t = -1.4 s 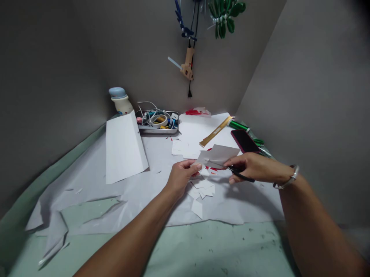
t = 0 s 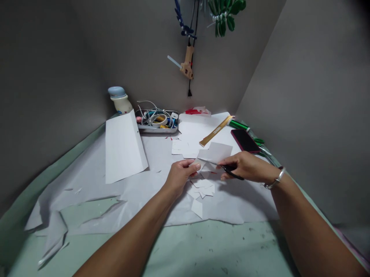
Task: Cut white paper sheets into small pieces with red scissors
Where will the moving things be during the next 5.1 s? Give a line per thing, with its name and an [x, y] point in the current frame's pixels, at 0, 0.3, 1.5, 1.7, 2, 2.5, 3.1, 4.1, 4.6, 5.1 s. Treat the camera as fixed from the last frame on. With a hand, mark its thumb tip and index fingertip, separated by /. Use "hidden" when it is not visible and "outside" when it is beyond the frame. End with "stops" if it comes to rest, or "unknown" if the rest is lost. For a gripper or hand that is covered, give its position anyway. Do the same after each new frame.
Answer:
red and black scissors: [222, 166] [219, 167] [214, 151] stops
small white paper sheet: [213, 155] [210, 155] [211, 173] [209, 172] [208, 170] [208, 170] [207, 170] [207, 171] [199, 163] [199, 162]
right hand: [224, 179]/[219, 174] [220, 180]/[215, 174] [208, 163]/[207, 155] [207, 162]/[207, 155] stops

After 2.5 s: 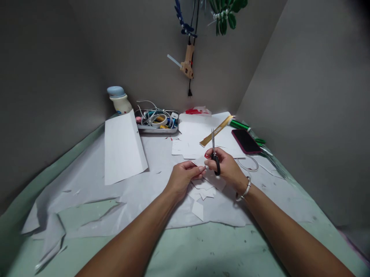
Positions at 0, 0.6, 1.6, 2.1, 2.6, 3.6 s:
small white paper sheet: [209, 171] [208, 171] [208, 172] [200, 164] stops
left hand: [205, 168]/[203, 171] [204, 166]/[203, 169] [203, 166]/[202, 170] [200, 163]/[199, 168] stops

